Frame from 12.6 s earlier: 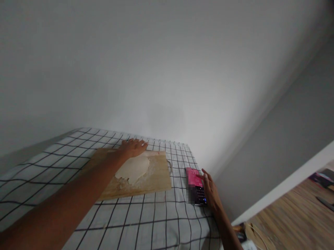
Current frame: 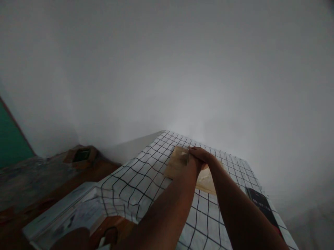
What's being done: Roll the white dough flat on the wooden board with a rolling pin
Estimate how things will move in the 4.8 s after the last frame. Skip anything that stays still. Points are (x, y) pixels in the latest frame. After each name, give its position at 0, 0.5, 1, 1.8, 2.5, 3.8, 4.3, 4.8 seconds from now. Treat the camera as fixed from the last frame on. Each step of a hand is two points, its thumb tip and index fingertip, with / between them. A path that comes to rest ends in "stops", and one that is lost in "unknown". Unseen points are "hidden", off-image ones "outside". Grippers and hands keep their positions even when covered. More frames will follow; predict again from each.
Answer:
wooden rolling pin: (198, 162) (199, 163) (199, 171) (199, 170) (201, 170) (200, 160) (199, 161) (200, 163)
white dough: (205, 174) (203, 178) (204, 178) (199, 165) stops
right hand: (189, 150)/(188, 153) (190, 153)/(189, 156) (193, 159)/(188, 158) (214, 167)/(213, 161) (215, 168)/(214, 163) (211, 154)/(211, 159) (209, 156)/(209, 159) (211, 159)/(209, 161)

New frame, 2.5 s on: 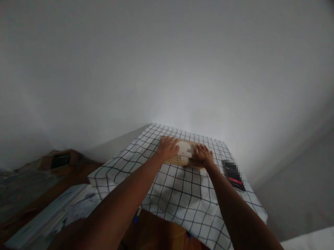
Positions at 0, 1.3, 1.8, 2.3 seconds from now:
wooden rolling pin: (185, 153) (184, 145) stops
left hand: (177, 146)/(178, 140) (181, 132)/(176, 135) unknown
right hand: (196, 150)/(196, 146) (193, 139)/(194, 144) (192, 141)/(193, 144) (193, 143)/(192, 146)

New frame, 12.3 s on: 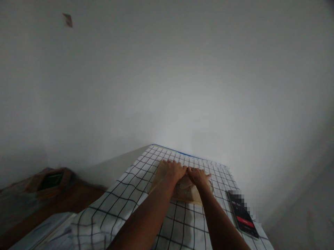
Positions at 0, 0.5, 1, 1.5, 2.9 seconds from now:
wooden rolling pin: hidden (187, 177) (184, 190) (179, 189) (185, 175)

